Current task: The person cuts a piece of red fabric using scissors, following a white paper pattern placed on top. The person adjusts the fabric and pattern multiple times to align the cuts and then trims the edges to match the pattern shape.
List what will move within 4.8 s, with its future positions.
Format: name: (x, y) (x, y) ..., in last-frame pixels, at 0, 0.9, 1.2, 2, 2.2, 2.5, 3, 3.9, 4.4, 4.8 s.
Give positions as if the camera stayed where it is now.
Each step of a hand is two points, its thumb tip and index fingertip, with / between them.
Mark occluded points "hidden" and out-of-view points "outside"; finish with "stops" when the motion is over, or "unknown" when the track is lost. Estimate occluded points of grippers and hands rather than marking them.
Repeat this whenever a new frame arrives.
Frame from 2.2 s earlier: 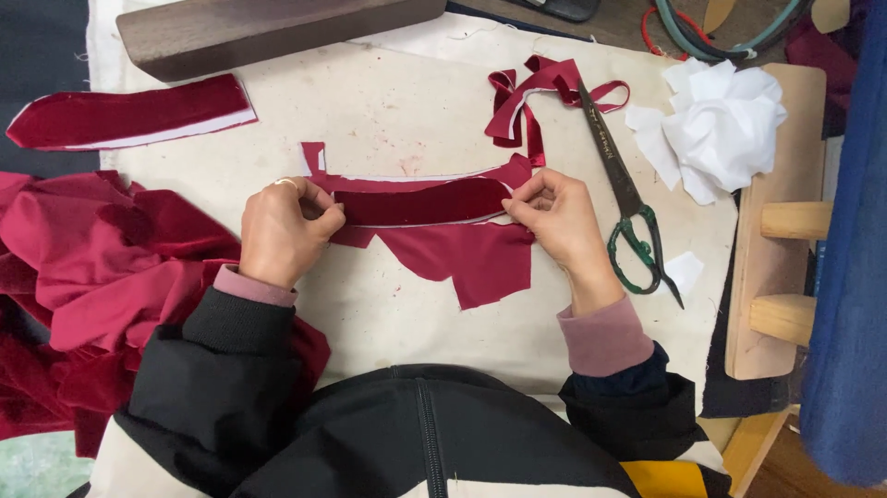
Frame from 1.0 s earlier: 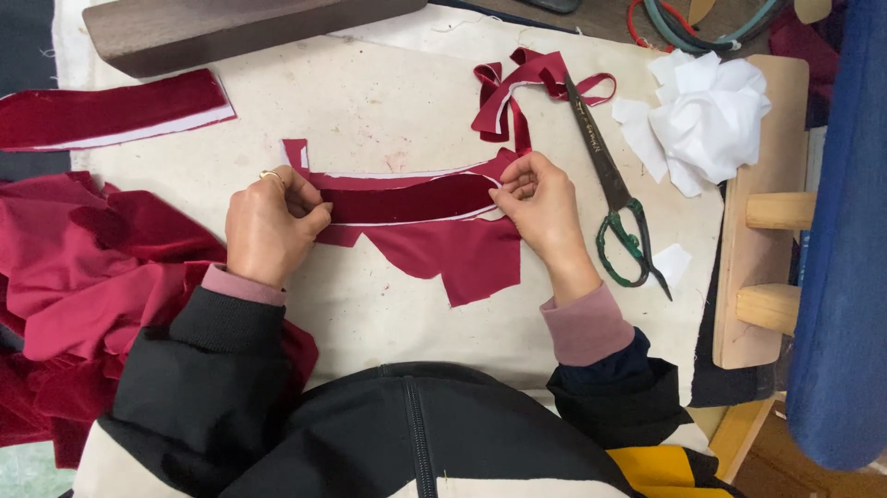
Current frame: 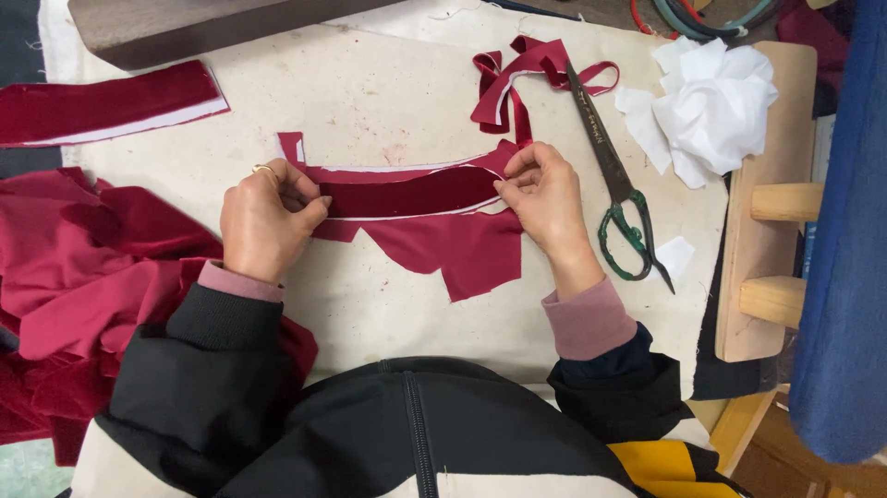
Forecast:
green-handled tailor's scissors: (615, 177) (615, 177) (615, 177) (616, 182) (619, 184) (652, 224) (613, 209) (577, 209) (564, 217) (557, 215)
left hand: (324, 207)/(314, 200) (326, 208)/(313, 201) (324, 207)/(312, 199) (462, 298)/(462, 274) (498, 300)/(490, 277) (508, 266)/(502, 262) (507, 281)/(501, 279) (515, 276)/(507, 272) stops
right hand: (497, 186)/(508, 170) (528, 220)/(535, 218) (498, 269)/(510, 258) (624, 245)/(640, 186) (630, 262)/(644, 197) (629, 271)/(657, 231) (643, 223)/(632, 208) (586, 222)/(601, 229) (569, 236)/(559, 235) (564, 229)/(595, 228)

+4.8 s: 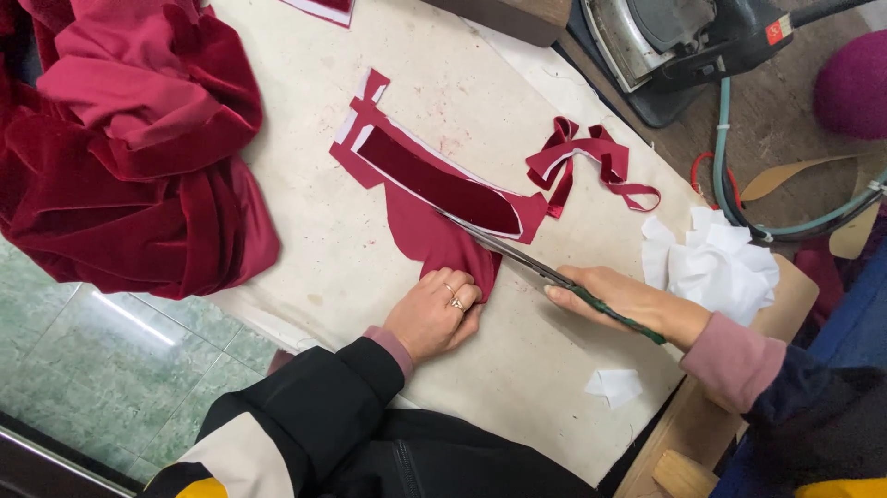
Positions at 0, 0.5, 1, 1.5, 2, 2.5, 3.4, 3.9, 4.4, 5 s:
green-handled tailor's scissors: (546, 273) (512, 257) (494, 250) (484, 242) (480, 235) (469, 229) (456, 221) (555, 324) (552, 367) (542, 343)
large red fabric piece: (443, 243) (442, 243) (438, 243) (434, 243) (431, 239) (438, 255) (438, 255) (443, 259) (445, 289) (445, 289)
small red fabric scrap: hidden hidden hidden hidden hidden hidden (348, 164) (343, 182) stops
left hand: (482, 306)/(476, 299) (482, 306)/(474, 300) (481, 307)/(474, 300) (478, 306)/(470, 300) (473, 299)/(465, 289) (369, 190)/(359, 174) (347, 184)/(347, 174) (437, 300)/(439, 284) (477, 258)/(501, 225) (479, 254)/(508, 224)
right hand: (545, 286)/(570, 305) (514, 273)/(543, 295) (472, 259)/(509, 286) (462, 250)/(483, 278) (473, 247)/(501, 280) (460, 238)/(497, 269) (449, 239)/(487, 262) (553, 342)/(537, 356) (560, 379)/(528, 404) (535, 352)/(520, 370)

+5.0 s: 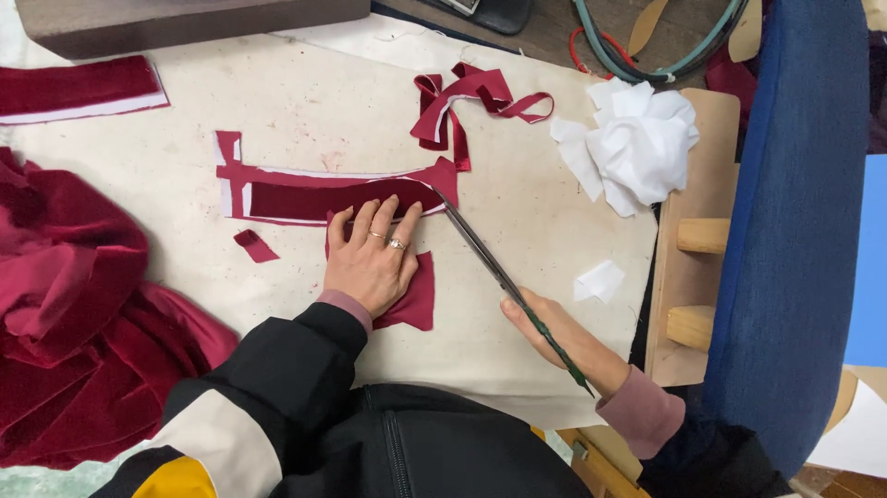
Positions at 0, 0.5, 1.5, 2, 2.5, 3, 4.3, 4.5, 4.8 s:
green-handled tailor's scissors: (509, 288) (518, 277) (515, 219) (527, 199) (512, 179) (501, 174) (482, 163) stops
left hand: (409, 243)/(418, 204) (407, 244)/(420, 207) (405, 245)/(418, 206) (415, 249)/(412, 205) (410, 252)/(410, 207) (407, 252)/(408, 204) (402, 255)/(401, 204) (402, 255)/(392, 205) (404, 255)/(389, 205)
right hand: (505, 299)/(505, 318) (516, 288)/(507, 298) (516, 229)/(544, 248) (529, 212)/(561, 221) (514, 190)/(546, 195) (505, 187)/(537, 195) (486, 179)/(513, 169) stops

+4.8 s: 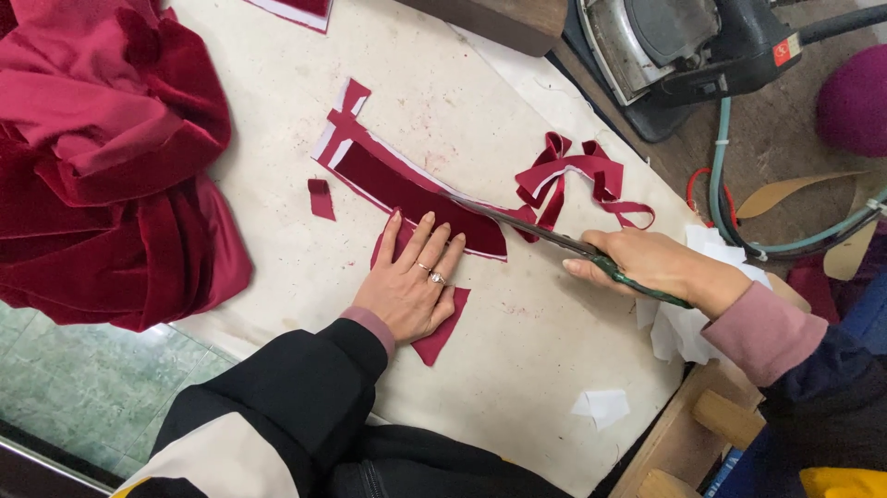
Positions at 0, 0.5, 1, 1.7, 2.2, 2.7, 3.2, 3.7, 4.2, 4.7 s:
green-handled tailor's scissors: (568, 245) (549, 244) (552, 245) (540, 244) (529, 243) (520, 248) (509, 247) (513, 248) (484, 240) (465, 230)
left hand: (453, 287)/(469, 235) (452, 286)/(468, 234) (444, 264)/(460, 235) (429, 220)/(376, 161) (429, 223)/(369, 165) stops
right hand: (569, 262)/(596, 270) (540, 263)/(573, 266) (550, 264)/(584, 275) (533, 268)/(568, 275) (520, 265)/(553, 276) (508, 270)/(543, 272) (498, 271)/(534, 279) (515, 277)/(552, 284) (475, 259)/(511, 280) (458, 255)/(498, 273)

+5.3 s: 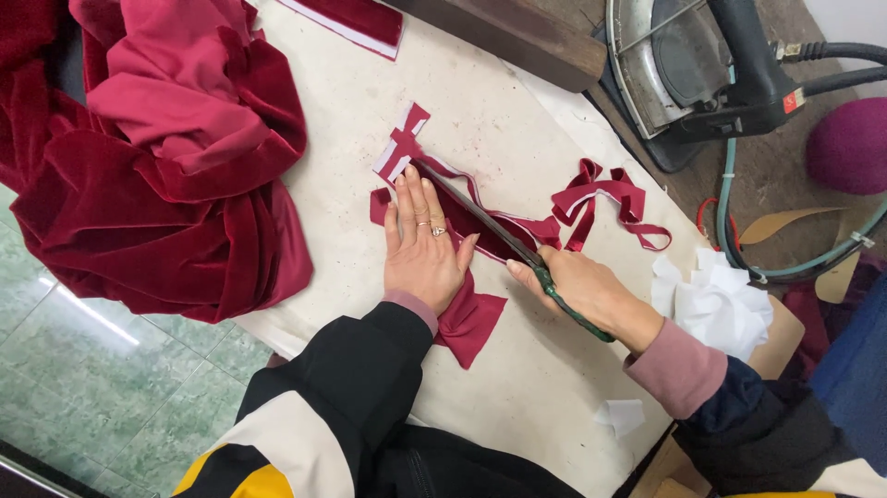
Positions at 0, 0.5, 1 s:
green-handled tailor's scissors: (513, 245) (509, 238) (614, 288)
right hand: (510, 265)/(541, 289) (506, 252)/(538, 279) (606, 306)/(613, 343)

